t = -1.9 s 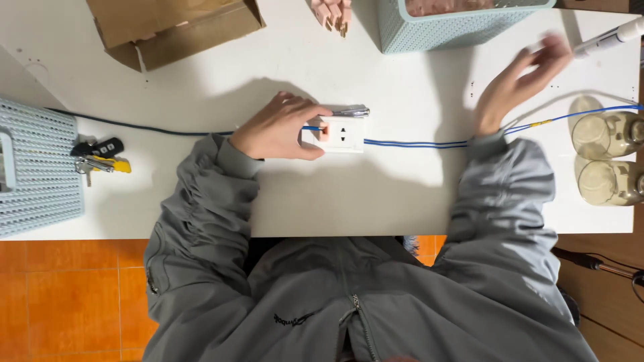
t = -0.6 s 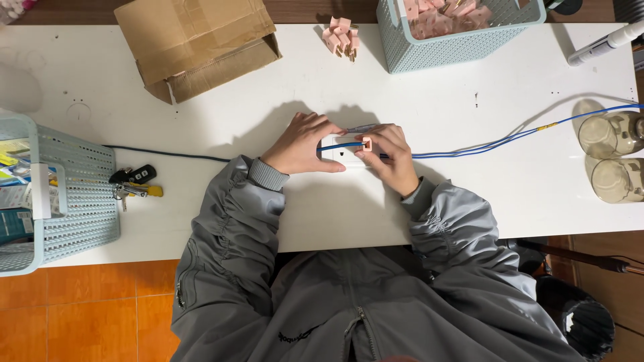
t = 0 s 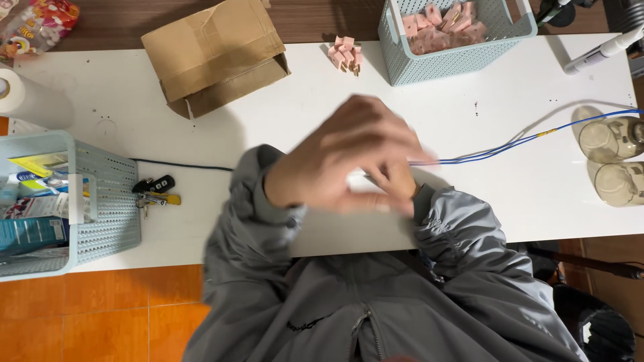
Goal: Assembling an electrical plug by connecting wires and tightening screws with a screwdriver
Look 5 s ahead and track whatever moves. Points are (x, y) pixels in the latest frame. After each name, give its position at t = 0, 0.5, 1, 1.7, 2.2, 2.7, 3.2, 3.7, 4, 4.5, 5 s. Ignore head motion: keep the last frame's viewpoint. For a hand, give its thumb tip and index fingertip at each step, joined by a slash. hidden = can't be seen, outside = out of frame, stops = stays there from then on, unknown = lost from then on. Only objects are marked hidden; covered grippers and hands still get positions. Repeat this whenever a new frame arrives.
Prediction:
white power socket box: (354, 158) (352, 157) (349, 151) (349, 151) (350, 145) (355, 158) stops
right hand: (363, 155)/(358, 143) (351, 168)/(355, 139) (348, 160)/(346, 135) (349, 157)/(348, 134) (348, 157)/(347, 135) (351, 158)/(349, 140) stops

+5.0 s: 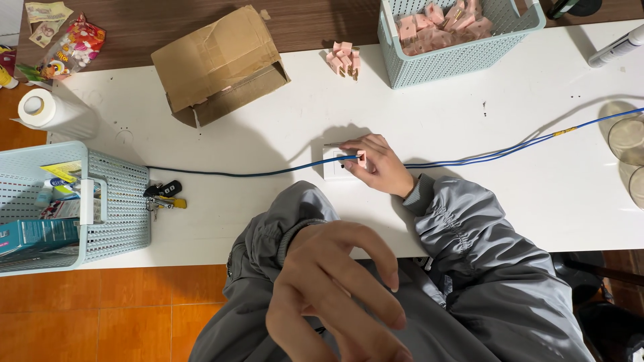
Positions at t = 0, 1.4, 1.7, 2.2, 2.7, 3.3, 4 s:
left hand: outside/(337, 361) outside outside (369, 359)/outside outside outside outside

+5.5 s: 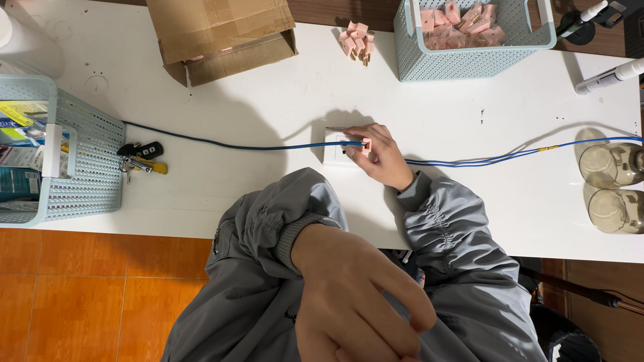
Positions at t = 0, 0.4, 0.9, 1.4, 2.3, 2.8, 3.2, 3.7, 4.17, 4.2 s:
left hand: outside/(356, 353) outside/(357, 352) outside/(358, 352) outside/(359, 350) outside/(362, 349) outside/(365, 348) outside/(369, 349) outside/(366, 346) stops

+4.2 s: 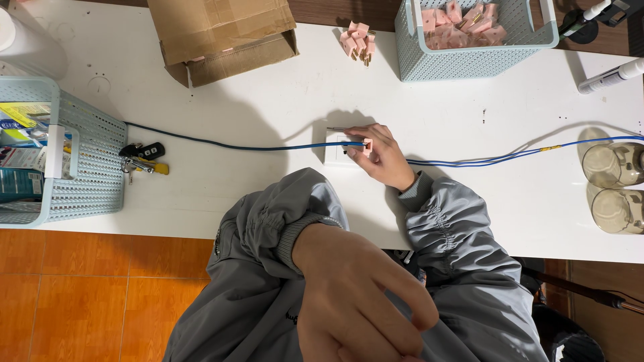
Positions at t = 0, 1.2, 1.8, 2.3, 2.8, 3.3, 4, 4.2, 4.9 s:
left hand: outside/(366, 345) outside/(371, 345) outside/(372, 343) outside/(373, 344) outside/(374, 341) outside/(378, 341) outside/(386, 342) stops

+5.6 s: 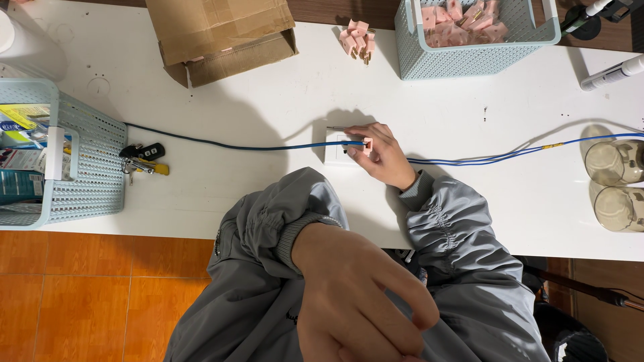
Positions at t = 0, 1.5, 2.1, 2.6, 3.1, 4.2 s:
left hand: outside/(389, 341) outside/(395, 338) outside/(396, 335) outside/(398, 336) outside/(399, 334) outside/(406, 334)

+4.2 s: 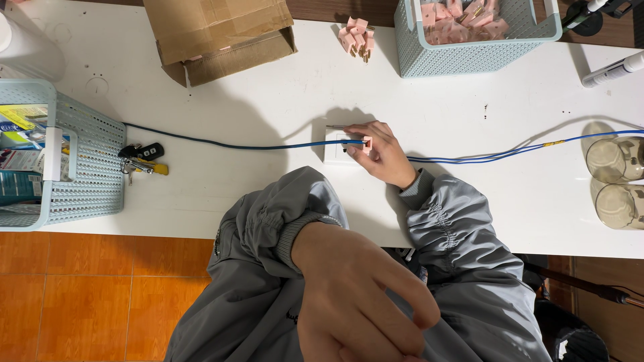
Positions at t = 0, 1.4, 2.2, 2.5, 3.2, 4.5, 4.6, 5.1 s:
pink plug with blue cord: (367, 143) (367, 143) (366, 142) (364, 138) (360, 139) (364, 138) (364, 133) (347, 102)
left hand: outside/(406, 335) outside/(407, 331) outside/(421, 339) (372, 324)/(387, 262) (346, 166)/(346, 125) (348, 161)/(340, 127) (348, 163)/(342, 125) (316, 101)/(318, 105)
right hand: (349, 148)/(347, 131) (349, 148)/(347, 131) (349, 147)/(347, 129) (346, 146)/(347, 123) (345, 144)/(349, 127) (353, 144)/(355, 128) (353, 140)/(356, 123) (362, 145)/(373, 90)

